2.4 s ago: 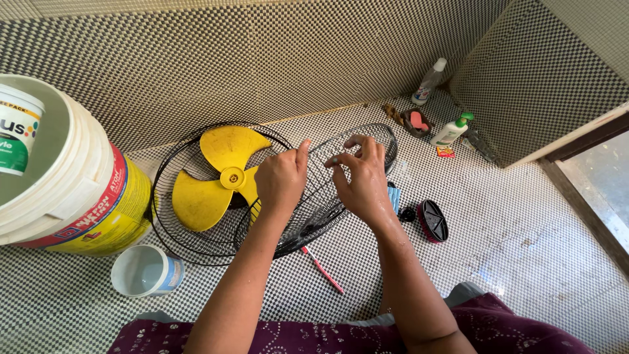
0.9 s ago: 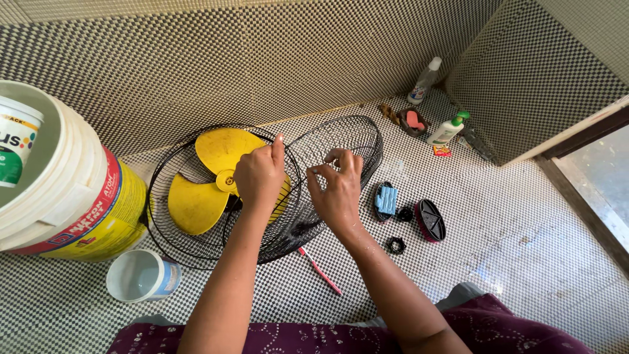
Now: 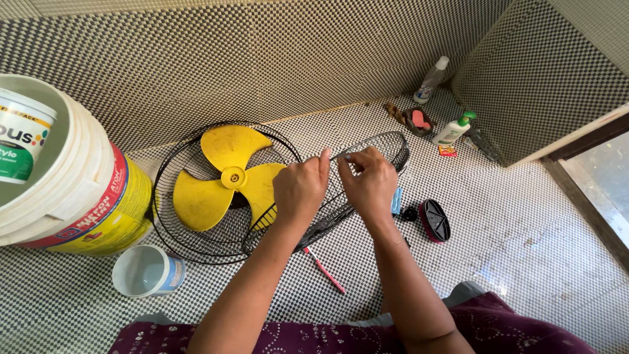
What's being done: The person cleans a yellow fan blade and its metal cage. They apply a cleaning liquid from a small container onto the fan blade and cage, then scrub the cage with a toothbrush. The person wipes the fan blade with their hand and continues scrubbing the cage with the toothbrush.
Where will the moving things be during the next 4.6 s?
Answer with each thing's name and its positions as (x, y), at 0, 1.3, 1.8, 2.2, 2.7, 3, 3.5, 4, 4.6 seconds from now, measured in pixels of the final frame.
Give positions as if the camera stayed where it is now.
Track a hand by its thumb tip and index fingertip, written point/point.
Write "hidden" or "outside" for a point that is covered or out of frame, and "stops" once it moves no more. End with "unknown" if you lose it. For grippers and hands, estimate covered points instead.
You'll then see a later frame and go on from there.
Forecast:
black wire fan cage half: (326, 195) (304, 190) (300, 186) (298, 184) (303, 185) (301, 184) (317, 187) (293, 177) (299, 169)
left hand: (327, 151)/(315, 178) (285, 139)/(276, 168) (266, 135)/(261, 163) (256, 134)/(252, 162) (270, 134)/(265, 162) (262, 136)/(258, 161) (309, 151)/(287, 173) (264, 134)/(250, 159) (279, 132)/(252, 130)
right hand: (340, 159)/(347, 158) (347, 141)/(348, 120) (328, 151)/(337, 129) (311, 169)/(328, 139) (316, 174)/(333, 145) (292, 205)/(320, 175) (330, 151)/(332, 123) (297, 192)/(318, 168) (329, 237)/(333, 212)

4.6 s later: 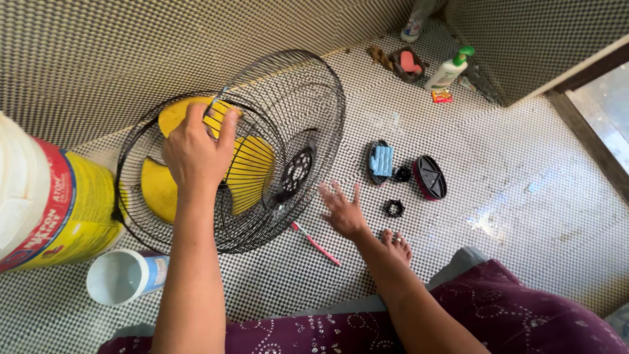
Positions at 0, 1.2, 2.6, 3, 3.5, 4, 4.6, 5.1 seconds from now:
black wire fan cage half: (269, 153) (286, 141) (290, 172) (293, 167) (293, 163) (293, 161) (289, 160) (295, 164)
left hand: (238, 114)/(206, 114) (282, 140)/(233, 80) (290, 159)/(241, 108) (292, 150)/(244, 100) (296, 148)/(253, 99) (296, 145)/(255, 98) (290, 141)/(246, 97) (286, 132)/(254, 101)
right hand: (319, 215)/(322, 188) (366, 180)/(370, 172) (321, 174)/(329, 140) (306, 215)/(297, 184) (316, 186)/(319, 152) (325, 185)/(334, 149) (319, 192)/(330, 157) (279, 190)/(289, 155)

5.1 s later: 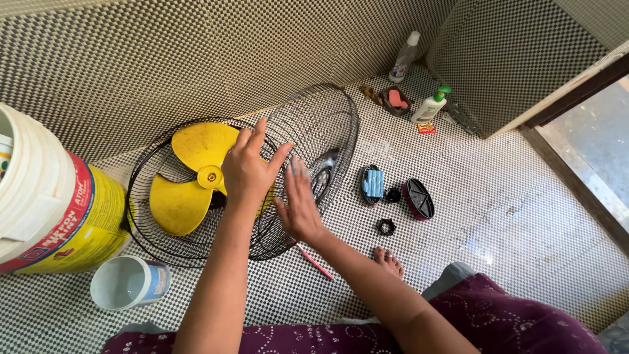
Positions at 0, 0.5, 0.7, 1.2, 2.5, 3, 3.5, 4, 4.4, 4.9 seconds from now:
black wire fan cage half: (297, 173) (311, 179) (306, 178) (310, 179) (310, 179) (311, 176) (310, 179) (314, 179) (314, 180) (321, 184)
left hand: (290, 146)/(264, 119) (289, 146)/(287, 128) (274, 141)/(275, 125) (290, 145)/(293, 129) (280, 144)/(280, 134) (280, 140)/(279, 131) (282, 143)/(281, 135) (283, 144)/(282, 137) (288, 144)/(285, 137) (300, 150)/(300, 143)
right hand: (280, 201)/(291, 168) (292, 182)/(323, 151) (275, 198)/(279, 166) (356, 128)/(343, 159) (314, 171)/(334, 140) (258, 223)/(264, 190) (378, 128)/(376, 105) (405, 117)/(371, 142) (404, 117)/(366, 142) (396, 119)/(380, 129)

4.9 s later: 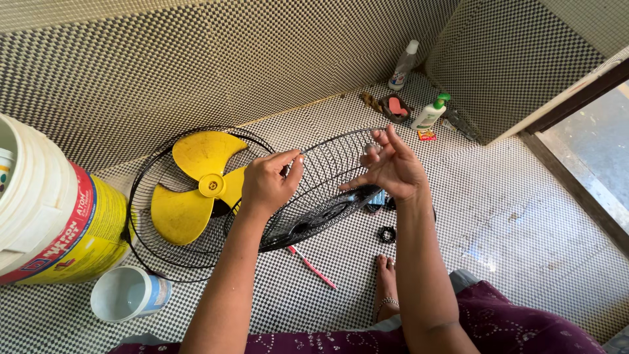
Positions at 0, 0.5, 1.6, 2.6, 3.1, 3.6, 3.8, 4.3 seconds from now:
left hand: (299, 157)/(298, 149) (281, 152)/(283, 148) (297, 159)/(290, 164) (290, 154)/(282, 179) (303, 161)/(295, 186) (284, 155)/(277, 182) (281, 153)/(273, 181) (278, 153)/(271, 180)
right hand: (395, 126)/(379, 136) (287, 186)/(307, 151) (342, 146)/(339, 143) (408, 127)/(408, 145) (313, 147)/(340, 173) (376, 121)/(388, 147) (411, 135)/(408, 144) (319, 145)/(333, 167)

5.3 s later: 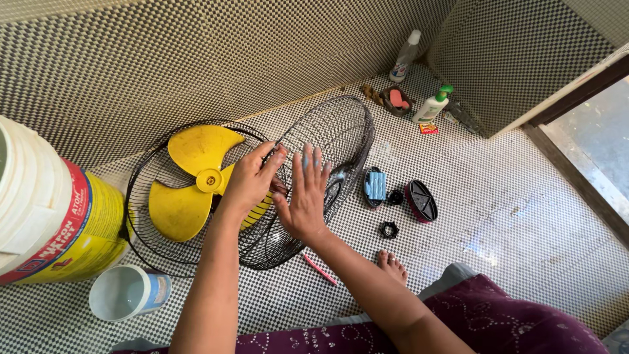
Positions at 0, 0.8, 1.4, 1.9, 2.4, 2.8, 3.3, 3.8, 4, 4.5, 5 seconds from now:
black wire fan cage half: (307, 184) (320, 188) (317, 185) (317, 189) (340, 200) (320, 190) (298, 178) (282, 165) (293, 164) (317, 176) (314, 184)
pink and white toothbrush: (316, 267) (316, 267) (316, 267) (316, 267) (316, 267) (316, 267) (316, 267) (316, 267) (316, 267) (333, 234) (400, 136)
left hand: (281, 153)/(284, 152) (300, 152)/(293, 164) (290, 153)/(282, 166) (295, 155)/(290, 168) (344, 176)/(333, 185) (296, 153)/(289, 170) (253, 145)/(250, 158) (275, 155)/(232, 132) (291, 161)/(245, 126) (317, 152)/(301, 139) (287, 143)/(284, 160)
right hand: (276, 192)/(298, 153) (362, 121)/(389, 91) (315, 143)/(309, 119) (408, 109)/(409, 87) (391, 128)/(401, 101) (388, 109)/(391, 98) (256, 242)/(256, 213) (316, 225)/(319, 214) (311, 263)/(305, 249) (347, 244)/(346, 236) (403, 140)/(399, 134)

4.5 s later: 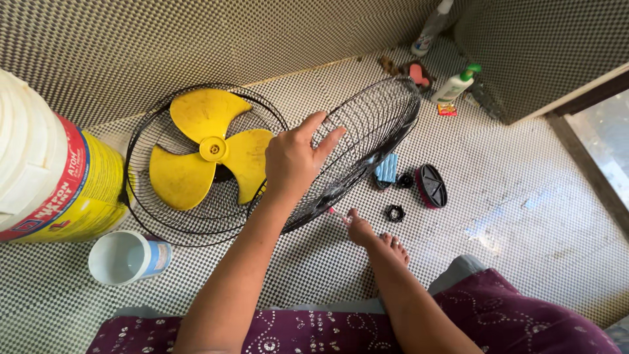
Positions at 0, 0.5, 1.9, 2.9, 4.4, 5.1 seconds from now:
black wire fan cage half: (336, 157) (331, 165) (331, 170) (321, 167) (307, 166) (301, 166)
pink and white toothbrush: (344, 218) (437, 120) (410, 124) (403, 111) (381, 97) (354, 129)
left hand: (339, 131)/(321, 114) (306, 118)/(300, 137) (305, 126)/(301, 148) (291, 121)/(284, 145) (321, 133)/(277, 146) (309, 129)/(268, 144)
right hand: (351, 227)/(350, 218) (426, 124)/(422, 117) (402, 106)/(400, 128) (386, 115)/(388, 120) (376, 118)/(382, 96) (359, 134)/(357, 125)

